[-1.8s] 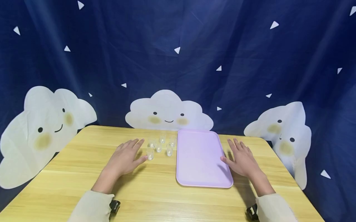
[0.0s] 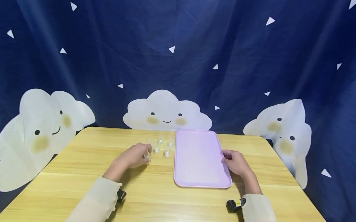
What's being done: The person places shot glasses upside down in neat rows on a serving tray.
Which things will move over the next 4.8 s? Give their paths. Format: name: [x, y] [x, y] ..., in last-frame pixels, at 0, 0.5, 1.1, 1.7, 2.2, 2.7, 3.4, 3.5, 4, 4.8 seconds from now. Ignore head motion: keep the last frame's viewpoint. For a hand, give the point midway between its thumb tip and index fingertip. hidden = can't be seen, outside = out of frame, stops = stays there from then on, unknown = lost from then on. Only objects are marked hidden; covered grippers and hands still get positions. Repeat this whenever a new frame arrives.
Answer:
clear shot glass: [147, 155] [153, 149] [169, 142] [188, 134] [202, 134] [204, 134] [203, 135] [204, 135] [202, 133] [207, 139]
left hand: [149, 157] [153, 151] [169, 145] [188, 136] [202, 135] [202, 135] [202, 138] [202, 136] [204, 133] [208, 138]

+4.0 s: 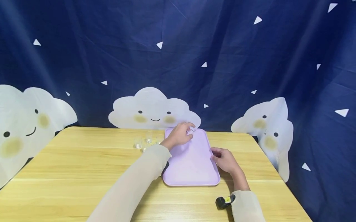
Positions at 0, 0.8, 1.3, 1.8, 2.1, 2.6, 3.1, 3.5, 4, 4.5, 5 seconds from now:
clear shot glass: [191, 131] [196, 137] [198, 142] stops
left hand: [193, 131] [197, 136] [198, 140] [199, 137] [194, 129] [172, 131] [161, 143] [158, 147] [159, 149] [160, 150] [161, 154]

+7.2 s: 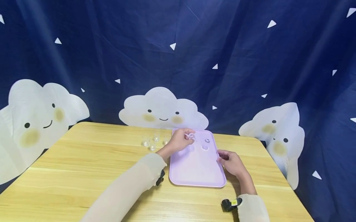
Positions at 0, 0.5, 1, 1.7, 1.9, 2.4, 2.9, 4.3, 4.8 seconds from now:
left hand: [194, 137] [197, 139] [196, 141] [193, 138] [192, 133] [174, 127] [150, 131] [146, 142] [145, 137]

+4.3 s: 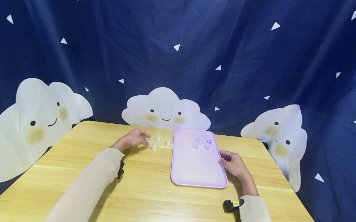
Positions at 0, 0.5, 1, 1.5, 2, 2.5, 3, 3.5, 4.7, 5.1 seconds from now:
clear shot glass: [147, 140] [144, 135] [147, 125] [160, 122] [169, 125] [174, 128] [177, 132] [181, 135] [184, 142] [184, 143]
left hand: [149, 141] [147, 136] [150, 127] [162, 125] [171, 129] [177, 132] [179, 135] [183, 136] [186, 140] [183, 138]

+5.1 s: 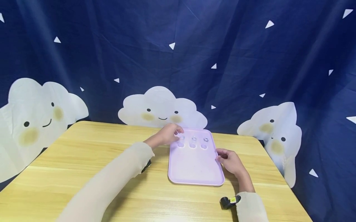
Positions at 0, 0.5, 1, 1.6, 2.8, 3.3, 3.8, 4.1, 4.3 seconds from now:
clear shot glass: [151, 145] [151, 145] [151, 145] [151, 144] [154, 142] [162, 139] [173, 138] [181, 139] [186, 140]
left hand: [180, 136] [167, 134] [154, 141] [152, 144] [156, 144] [164, 141] [175, 141] [184, 141] [189, 143]

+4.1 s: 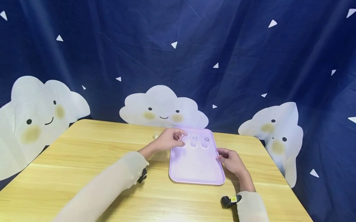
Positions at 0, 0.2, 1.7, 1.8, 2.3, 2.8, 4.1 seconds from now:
clear shot glass: [182, 138] [187, 139] [204, 145] [204, 146] [207, 149] [207, 151] [207, 152]
left hand: [185, 141] [190, 142] [207, 143] [207, 144] [210, 148] [209, 150] [180, 132]

